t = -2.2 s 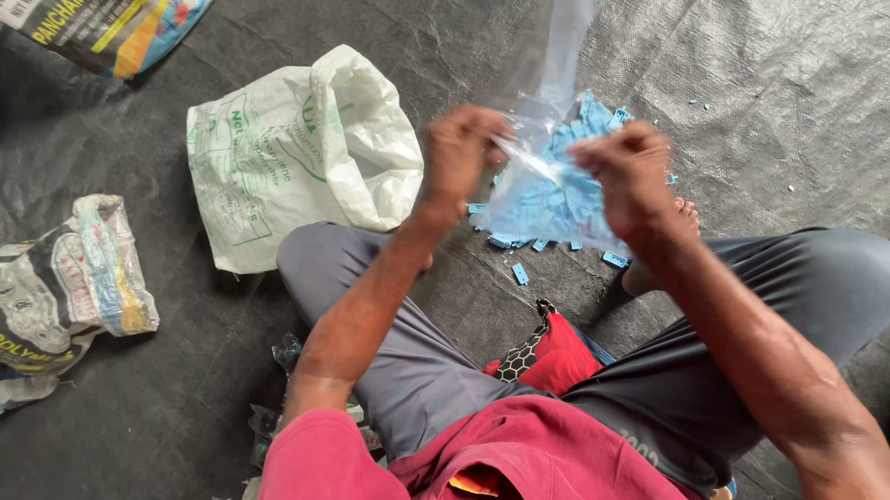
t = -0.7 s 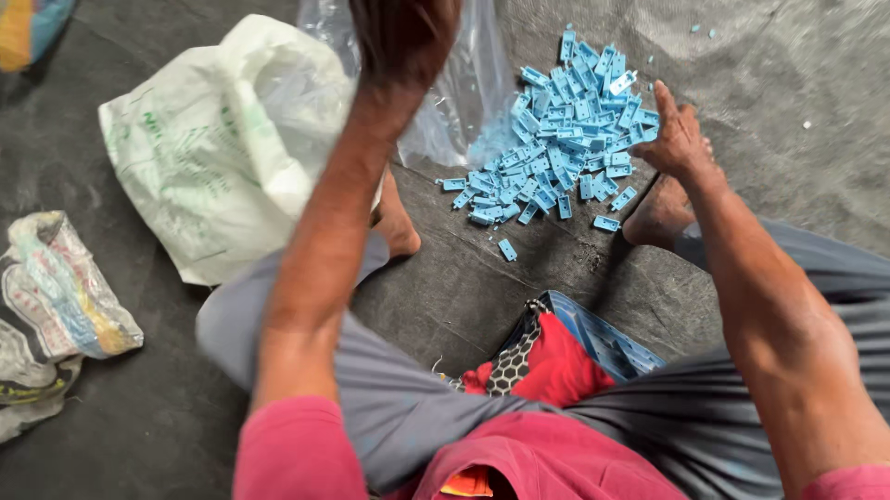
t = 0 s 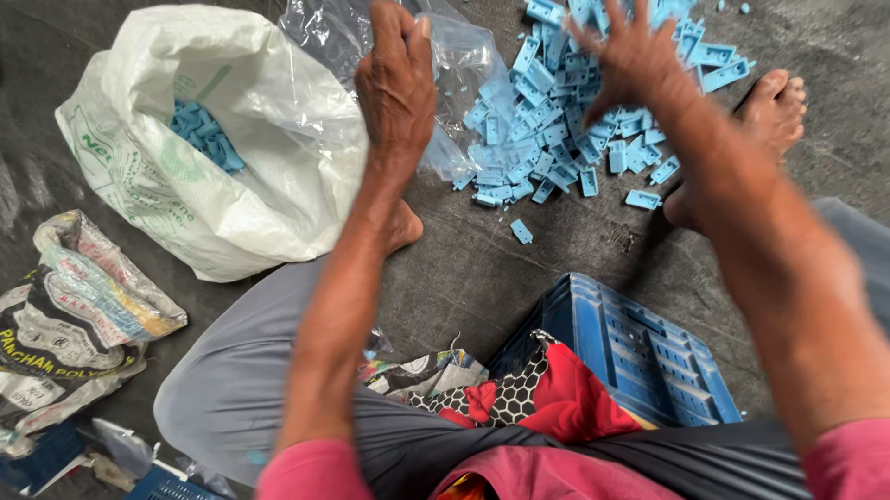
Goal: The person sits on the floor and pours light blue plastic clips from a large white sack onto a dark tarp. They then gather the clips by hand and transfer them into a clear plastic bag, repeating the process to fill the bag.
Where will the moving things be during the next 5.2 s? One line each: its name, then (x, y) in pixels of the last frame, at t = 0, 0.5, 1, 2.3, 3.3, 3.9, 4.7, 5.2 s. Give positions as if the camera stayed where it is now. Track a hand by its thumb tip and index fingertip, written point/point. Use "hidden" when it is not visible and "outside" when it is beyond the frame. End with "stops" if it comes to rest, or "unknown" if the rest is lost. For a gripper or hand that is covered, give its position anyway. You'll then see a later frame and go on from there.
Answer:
clear plastic bag: (438, 83) (376, 90) (387, 11) (407, 6) (407, 6) (407, 6) (373, 38) (410, 45)
pile of light blue plastic clips: (577, 118) (574, 122) (564, 120) (557, 118) (560, 140) (547, 135) (540, 147) (540, 147)
left hand: (423, 23)/(414, 31) (325, 100)/(317, 93) outside (415, 189)/(411, 168) (533, 140)/(496, 85) (555, 85)/(544, 92) outside (511, 62)/(497, 28)
right hand: (582, 127)/(572, 24) (575, 149)/(561, 104) (567, 121)/(566, 81) outside (572, 130)/(546, 61) (540, 128)/(553, 98) outside unknown

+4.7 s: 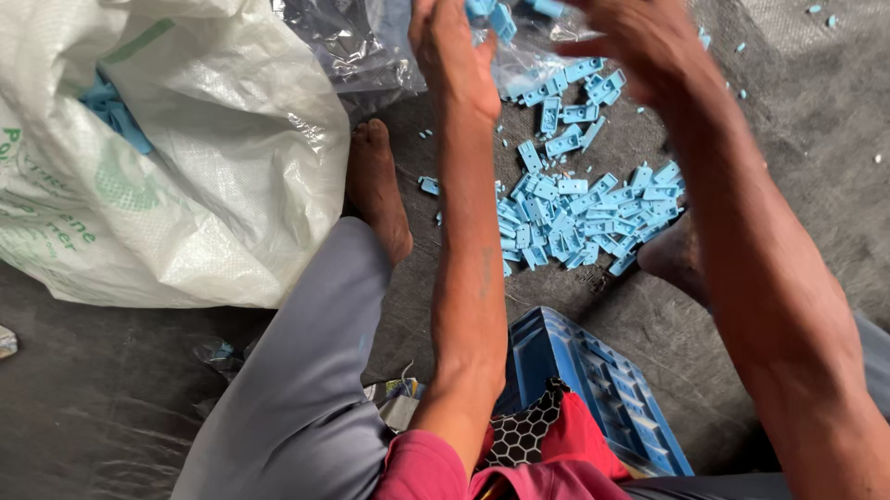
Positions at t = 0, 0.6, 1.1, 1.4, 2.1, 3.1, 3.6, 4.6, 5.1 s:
clear plastic bag: (403, 42) (434, 56) (434, 56) (434, 56) (434, 56) (450, 52) (463, 49) (463, 49) (459, 30)
pile of light blue plastic clips: (584, 208) (584, 208) (596, 209) (574, 212) (548, 218) (546, 255) stops
left hand: outside (531, 98)/(526, 60) (512, 184)/(486, 168) (475, 193)/(431, 192) (544, 166)/(528, 164) (471, 51)/(478, 37) (518, 136)/(516, 86) (584, 138)/(574, 138) (523, 3)/outside

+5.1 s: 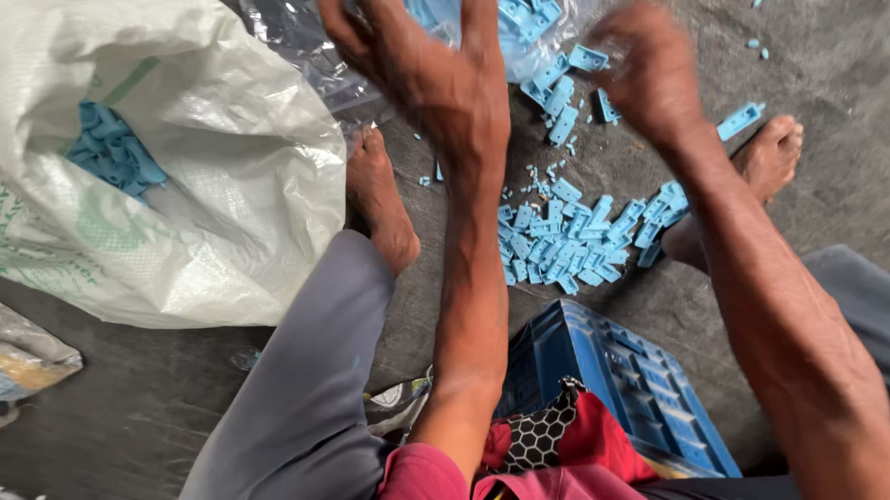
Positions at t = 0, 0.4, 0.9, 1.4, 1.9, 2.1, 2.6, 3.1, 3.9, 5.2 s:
clear plastic bag: (417, 31) (422, 18) (463, 17) (454, 120) (440, 133) (421, 144) (302, 190) (237, 150) (337, 198) (361, 150)
left hand: outside outside (375, 107)/(377, 129) (389, 221)/(399, 214) (338, 175)/(352, 150) (277, 171)/(301, 152) outside outside (67, 192)/(74, 174) (185, 203)/(184, 181)
right hand: (580, 71)/(594, 14) (511, 109)/(508, 54) (572, 93)/(582, 67) (472, 86)/(484, 32) (529, 132)/(579, 105) (529, 109)/(526, 117) (579, 74)/(568, 73) (538, 162)/(538, 143) (459, 158)/(433, 136) (705, 154)/(712, 137)

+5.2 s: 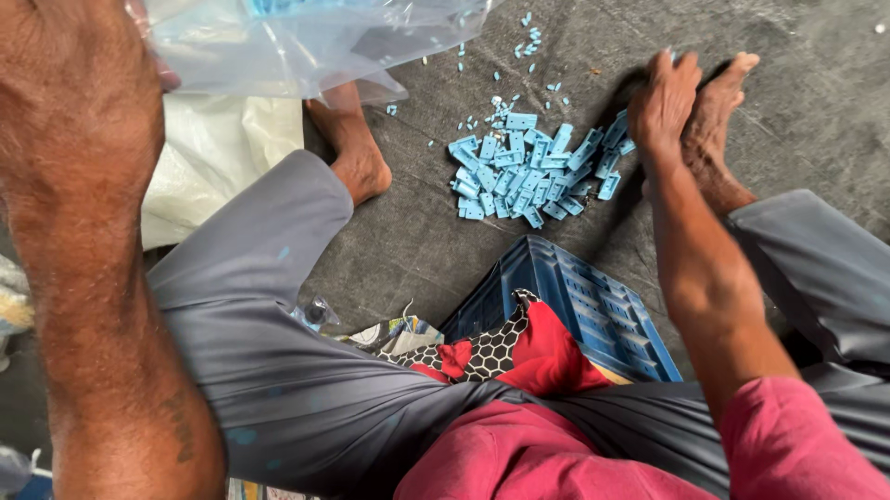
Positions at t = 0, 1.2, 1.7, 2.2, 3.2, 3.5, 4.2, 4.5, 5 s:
clear plastic bag: (306, 39) (399, 10) (398, 7) (430, 21) (502, 50) (502, 50) (502, 50) outside (436, 89)
pile of light blue plastic clips: (528, 169) (517, 168) (507, 193) (507, 193) (503, 182) (517, 177) (524, 168) (509, 182) (509, 182)
handful of light blue clips: hidden hidden hidden hidden hidden hidden (591, 163) (582, 66) hidden
left hand: (132, 70)/(131, 48) (349, 23)/outside outside unknown
right hand: (650, 73)/(656, 56) (538, 129)/(550, 112) outside (591, 161)/(619, 93) (520, 182)/(533, 120) (532, 145)/(536, 122) (615, 124)/(571, 128) (641, 35)/(586, 35) unknown

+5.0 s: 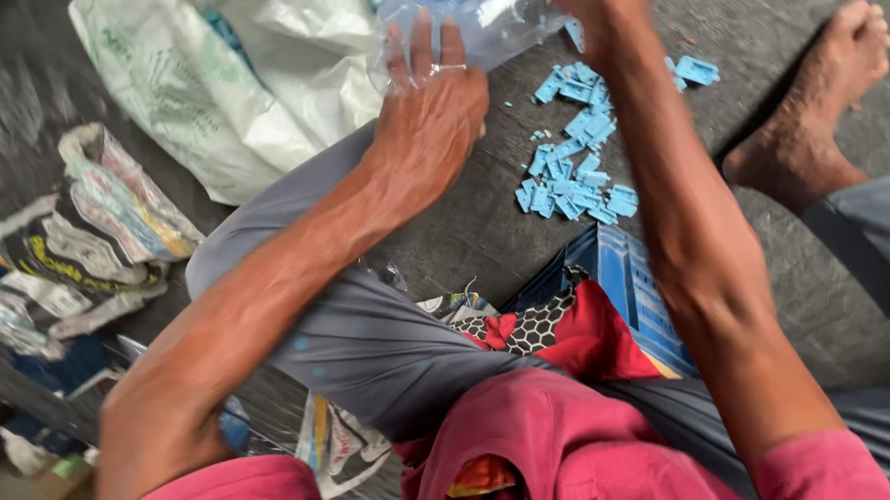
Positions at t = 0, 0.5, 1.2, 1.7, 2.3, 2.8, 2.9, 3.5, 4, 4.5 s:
clear plastic bag: (466, 31) outside outside outside (490, 41) stops
pile of light blue plastic clips: (573, 160) (589, 111) (532, 113) (532, 113) (580, 122) (578, 149) (580, 152) (599, 114) (634, 61) (627, 58)
left hand: (479, 120)/(460, 84) (458, 107)/(462, 43) (459, 151)/(463, 128) (441, 29)/outside (519, 188)/(518, 160) (548, 155)/(548, 118) (531, 154)/(514, 137) (563, 129)/(550, 148) (575, 49)/(518, 50) (623, 43)/(590, 38)

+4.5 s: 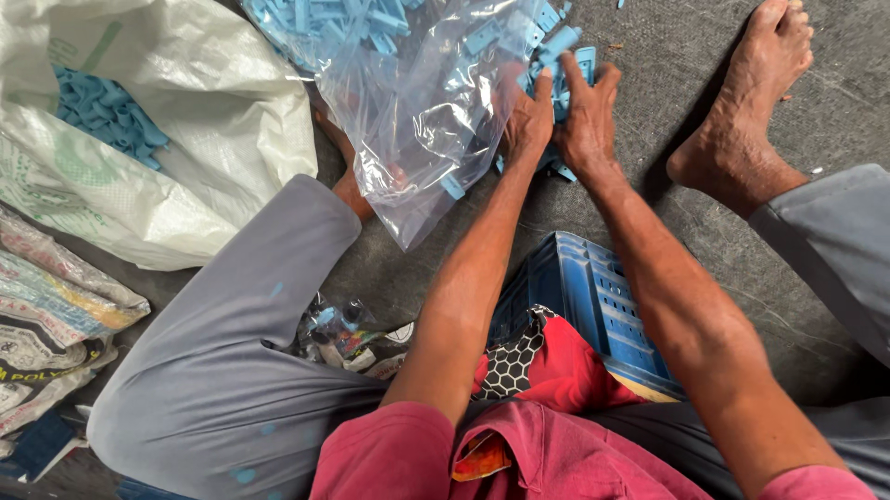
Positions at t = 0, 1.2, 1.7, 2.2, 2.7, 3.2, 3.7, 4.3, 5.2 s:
clear plastic bag: (403, 90) (403, 90) (397, 41) (404, 24) (404, 24) (404, 24) (404, 24) (404, 24) outside
pile of light blue plastic clips: (556, 83) (557, 101) (557, 101) (557, 101) (557, 101) (546, 99) (550, 114) (552, 106) (578, 120)
handful of light blue clips: hidden (618, 112) (406, 61) hidden hidden hidden hidden hidden hidden
left hand: (550, 59)/(516, 53) (490, 98)/(488, 94) (350, 36)/outside (590, 154)/(600, 129) (491, 24)/outside (458, 15)/outside (546, 62)/outside (619, 100)/(598, 51) (422, 30)/outside
right hand: (549, 117)/(564, 46) (642, 63)/(605, 65) outside outside (597, 69)/(621, 19) (577, 74)/(571, 41) (569, 96)/(583, 62) (630, 41)/(594, 36) outside

